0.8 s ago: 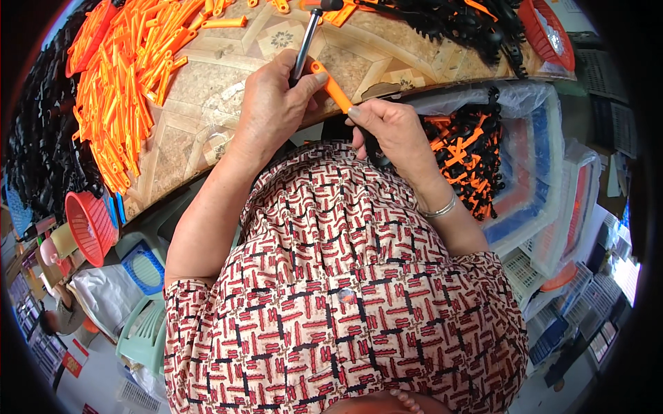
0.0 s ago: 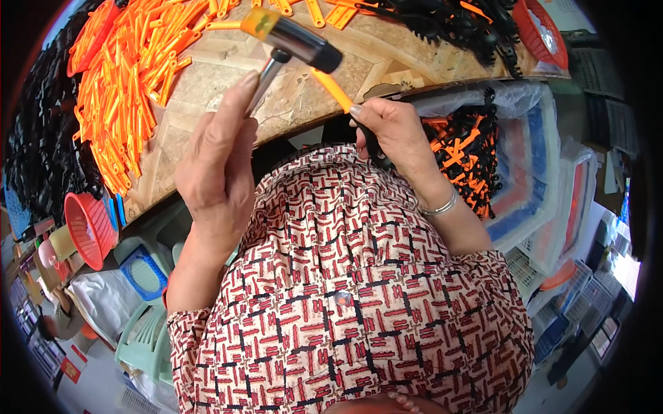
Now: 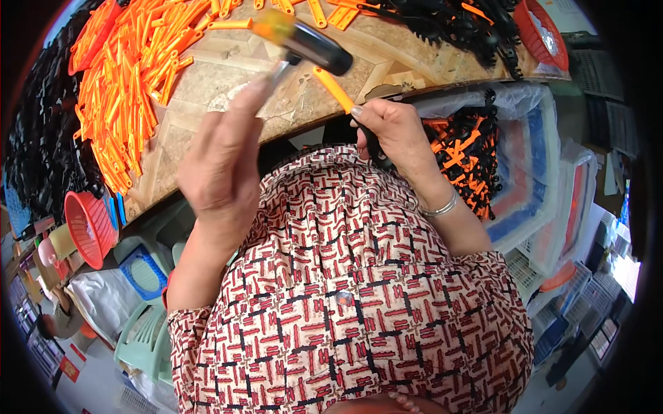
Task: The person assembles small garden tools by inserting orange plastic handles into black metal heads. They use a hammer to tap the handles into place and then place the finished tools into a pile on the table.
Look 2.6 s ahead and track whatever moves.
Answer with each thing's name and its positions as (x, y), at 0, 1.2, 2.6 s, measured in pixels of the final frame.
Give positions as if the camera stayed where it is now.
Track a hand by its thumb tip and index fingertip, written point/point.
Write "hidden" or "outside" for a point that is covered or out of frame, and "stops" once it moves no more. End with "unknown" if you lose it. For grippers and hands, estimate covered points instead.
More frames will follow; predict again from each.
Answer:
small mallet with metal shaft: (278, 75) (271, 18) (333, 43)
orange-handled tool with black head: hidden outside (368, 98)
left hand: (257, 124)/(262, 81) (278, 39)/(272, 37) (344, 67)/(339, 64)
right hand: (353, 108)/(353, 128) (400, 15)/(404, 19) (377, 111)/(374, 108)

